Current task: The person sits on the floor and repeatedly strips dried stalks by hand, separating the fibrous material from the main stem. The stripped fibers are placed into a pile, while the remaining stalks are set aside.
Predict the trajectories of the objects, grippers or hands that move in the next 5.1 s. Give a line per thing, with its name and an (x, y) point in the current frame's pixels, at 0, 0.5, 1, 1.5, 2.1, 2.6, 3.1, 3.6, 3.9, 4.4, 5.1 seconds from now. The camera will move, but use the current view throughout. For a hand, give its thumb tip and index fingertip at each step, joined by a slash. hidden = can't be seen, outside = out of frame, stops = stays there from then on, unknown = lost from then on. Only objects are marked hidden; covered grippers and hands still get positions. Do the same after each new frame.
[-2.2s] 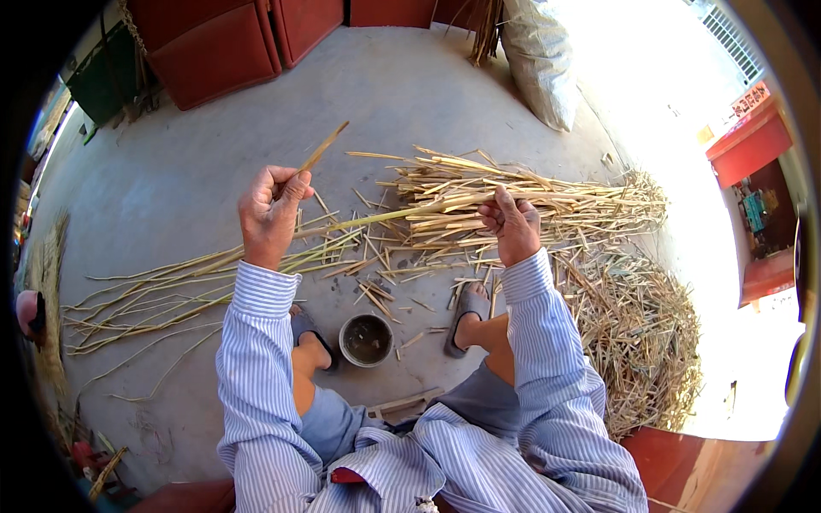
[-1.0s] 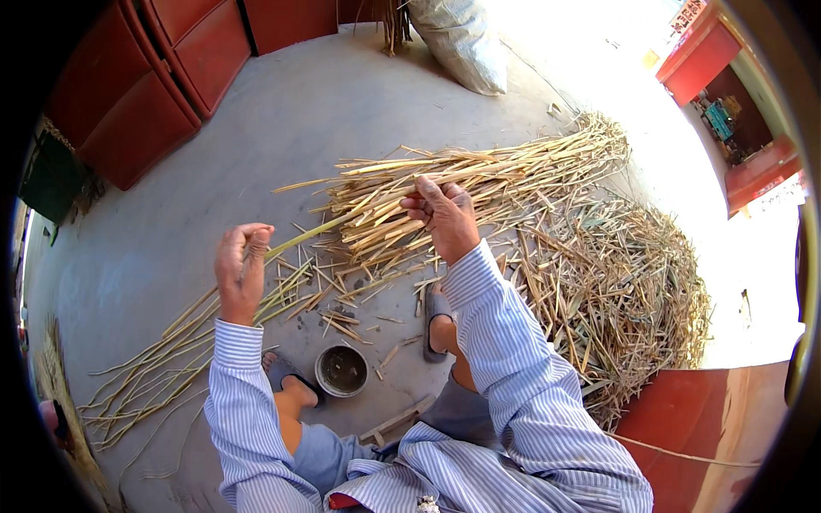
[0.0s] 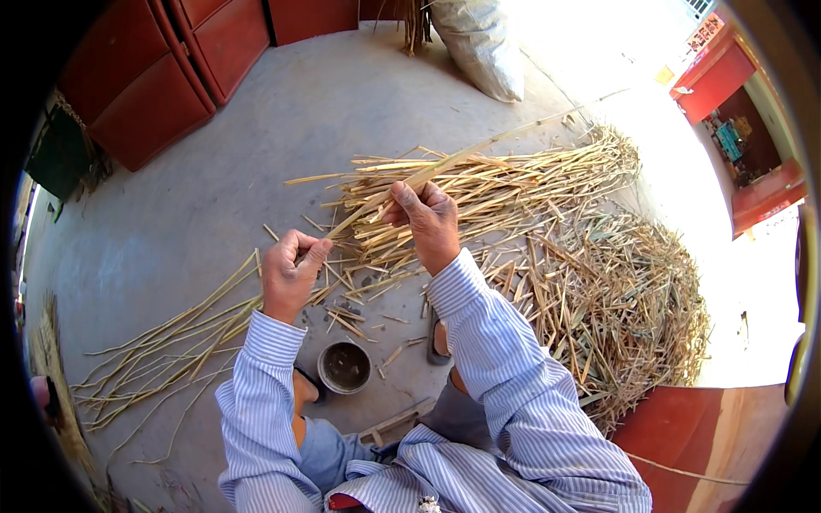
long reed stalk with leafy tip: (378, 201) (349, 209) (345, 221) (344, 216) (316, 232) (333, 233) (316, 240) (306, 255) (309, 251) (321, 238) (297, 246)
left hand: (328, 241)/(316, 250) (300, 247)/(285, 252) (290, 253)/(278, 254) (292, 250)/(276, 251) (278, 260)/(268, 264) (294, 266)/(277, 268) (278, 271)/(264, 278) (249, 292)/(239, 304) (240, 294)/(233, 302) (303, 258)/(289, 260) (284, 264)/(275, 267)
right hand: (400, 185)/(393, 190) (494, 163)/(481, 164) (428, 176)/(414, 178) (430, 168)/(422, 177) (497, 164)/(485, 169) (424, 174)/(414, 176) (409, 178)/(403, 187) (513, 164)/(495, 155) (474, 161)/(463, 154) (398, 180)/(394, 189) (486, 165)/(477, 166)

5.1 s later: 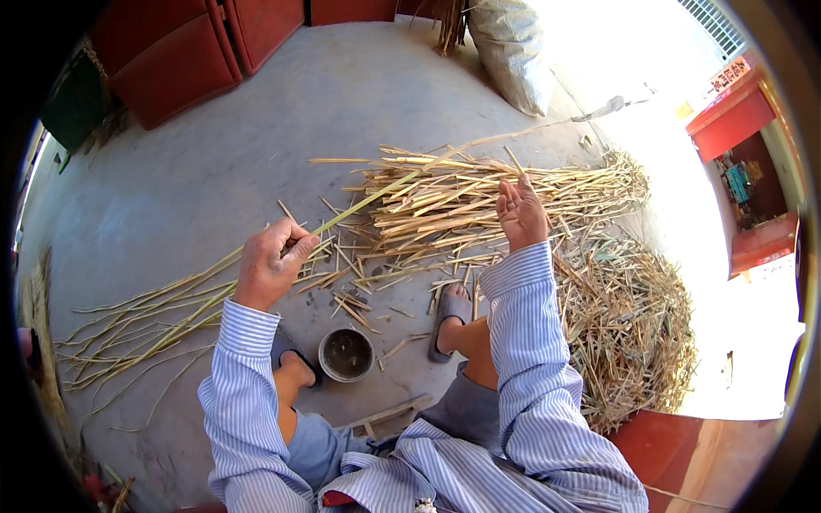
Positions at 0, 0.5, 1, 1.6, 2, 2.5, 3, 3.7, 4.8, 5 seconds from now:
long reed stalk with leafy tip: (331, 223) (339, 232) (352, 235) (315, 252) (329, 237) (330, 245) (312, 246) (332, 246) (315, 250) (345, 237)
left hand: (315, 240)/(304, 241) (307, 254)/(295, 254) (344, 244)/(334, 241) (297, 267)/(291, 264) (340, 239)/(331, 236) (337, 242)/(328, 250) (308, 252)/(296, 251) (341, 244)/(332, 248) (305, 259)/(292, 268) (348, 242)/(339, 249)
right hand: (520, 173)/(510, 172) (445, 172)/(438, 182) (387, 210)/(379, 218) (434, 183)/(424, 188) (381, 199)/(374, 208) (381, 214)/(367, 211) (452, 168)/(445, 181) (423, 186)/(413, 184) (491, 164)/(482, 167) (461, 169)/(453, 175)

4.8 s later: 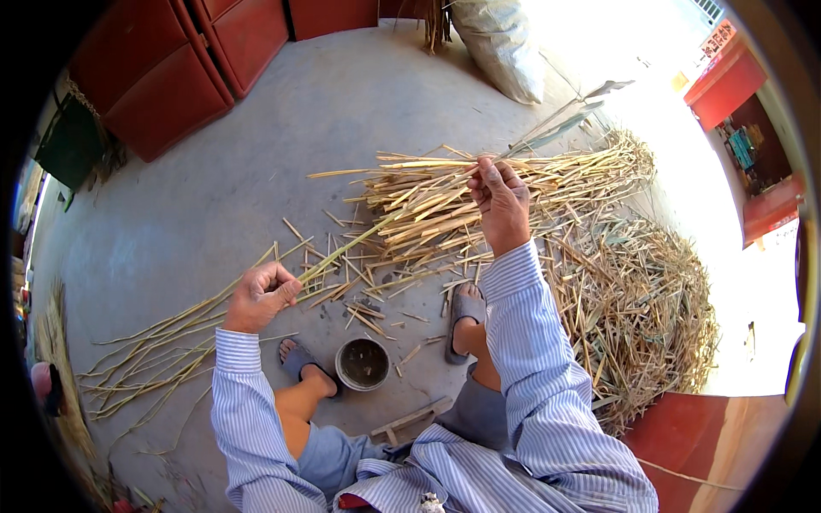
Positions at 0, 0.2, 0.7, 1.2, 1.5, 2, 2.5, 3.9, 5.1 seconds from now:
long reed stalk with leafy tip: (314, 269) (341, 254) (354, 242) (343, 257) (331, 260) (348, 259) (340, 263) (234, 349) (188, 362)
left hand: (307, 278)/(296, 287) (347, 258)/(340, 265) (358, 250)/(343, 260) (341, 272)/(324, 275) (332, 272)/(317, 278) (354, 274)/(336, 278) (354, 276)/(339, 278) (336, 288)/(319, 282) (279, 341)/(277, 344)
right hand: (482, 163)/(473, 168) (451, 172)/(444, 179) (404, 205)/(397, 210) (506, 172)/(500, 179) (563, 177)/(545, 178) (472, 185)/(464, 192) (448, 215)/(450, 206) (447, 202)/(437, 199) (271, 289)/(271, 281)

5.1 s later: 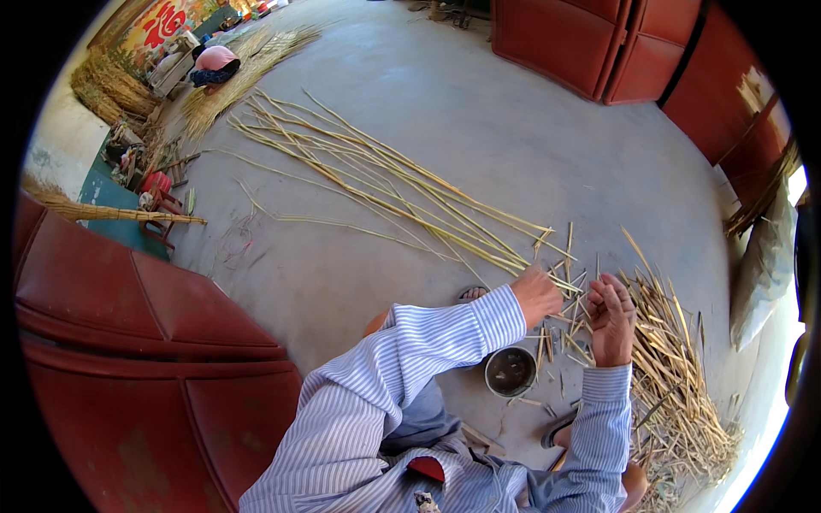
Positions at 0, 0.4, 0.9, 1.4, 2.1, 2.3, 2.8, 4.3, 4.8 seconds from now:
long reed stalk with leafy tip: (423, 212) (478, 229) (478, 229) (478, 229) (478, 229) (478, 229) hidden hidden hidden
long dried reed stalk: hidden hidden hidden hidden hidden hidden hidden (632, 407) (656, 388)
lit cigarette: hidden (619, 499) (668, 414) (610, 361) (598, 363) (578, 371) (547, 413) hidden hidden
left hand: (541, 306)/(538, 306) (533, 302)/(535, 287) (545, 311)/(545, 294) (545, 315)/(546, 298) (540, 325)/(543, 309) (544, 328)/(547, 311) (544, 327)/(549, 312) (492, 375)/(494, 375) (611, 350)/(619, 340)
right hand: (612, 289)/(606, 280) outside (635, 453)/(677, 423) (588, 389)/(606, 375) (601, 380)/(606, 368) (590, 379)/(588, 375) (558, 418)/(555, 413) (588, 365)/(591, 368) (629, 355)/(626, 361)

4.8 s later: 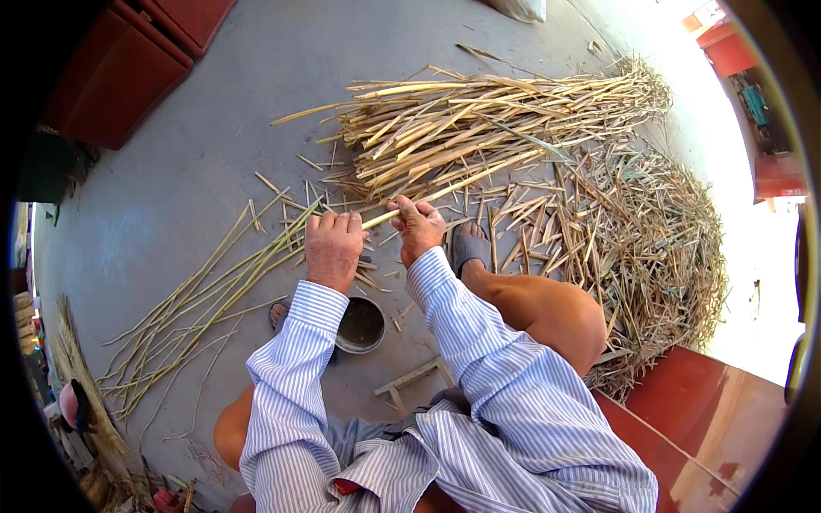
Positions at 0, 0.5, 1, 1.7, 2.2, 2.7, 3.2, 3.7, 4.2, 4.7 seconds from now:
long dried reed stalk: (468, 181) (404, 164) (414, 161) (399, 143) (359, 169) (352, 170) (397, 163) (333, 173) (331, 189) (323, 191)
left hand: (363, 237)/(354, 223) (250, 263)/(229, 250) (280, 207)/(271, 205) (285, 218)/(272, 213) (239, 198)/(242, 202) (264, 220)/(259, 222) (311, 218)/(289, 200) (283, 218)/(260, 203) (211, 186)/(199, 186) (297, 230)/(280, 221)
right hand: (402, 197)/(411, 201) (467, 125)/(457, 127) (460, 136)/(449, 125) (436, 111)/(427, 122) (412, 124)/(405, 128) (410, 131)/(400, 125) (345, 176)/(338, 171) (427, 120)/(419, 133) (392, 135)/(391, 152) (394, 125)/(385, 133)

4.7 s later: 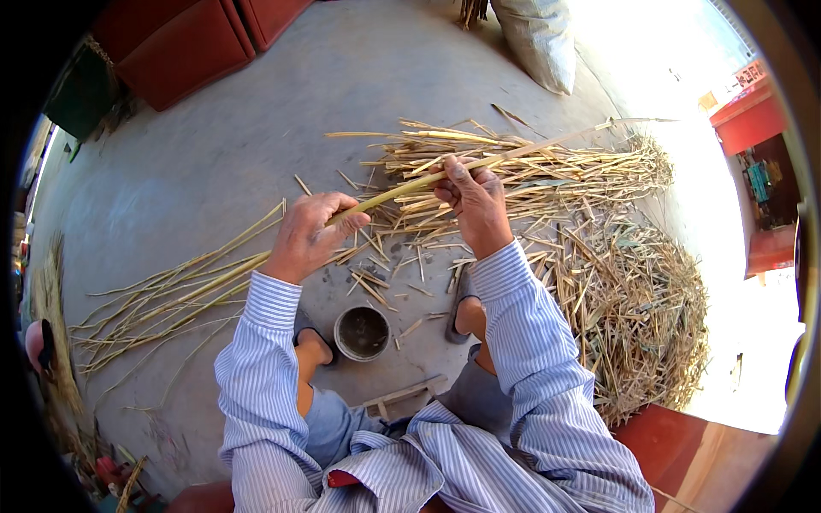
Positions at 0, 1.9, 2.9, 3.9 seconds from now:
long dried reed stalk: (391, 194) (392, 192) (384, 196) (287, 248)
left hand: (365, 218)/(346, 210) (384, 208)/(373, 201) (379, 206)/(361, 216) (351, 218)/(332, 220)
right hand: (457, 158)/(447, 162) (462, 160)/(448, 156) (431, 163)/(415, 168) (462, 162)/(456, 163)

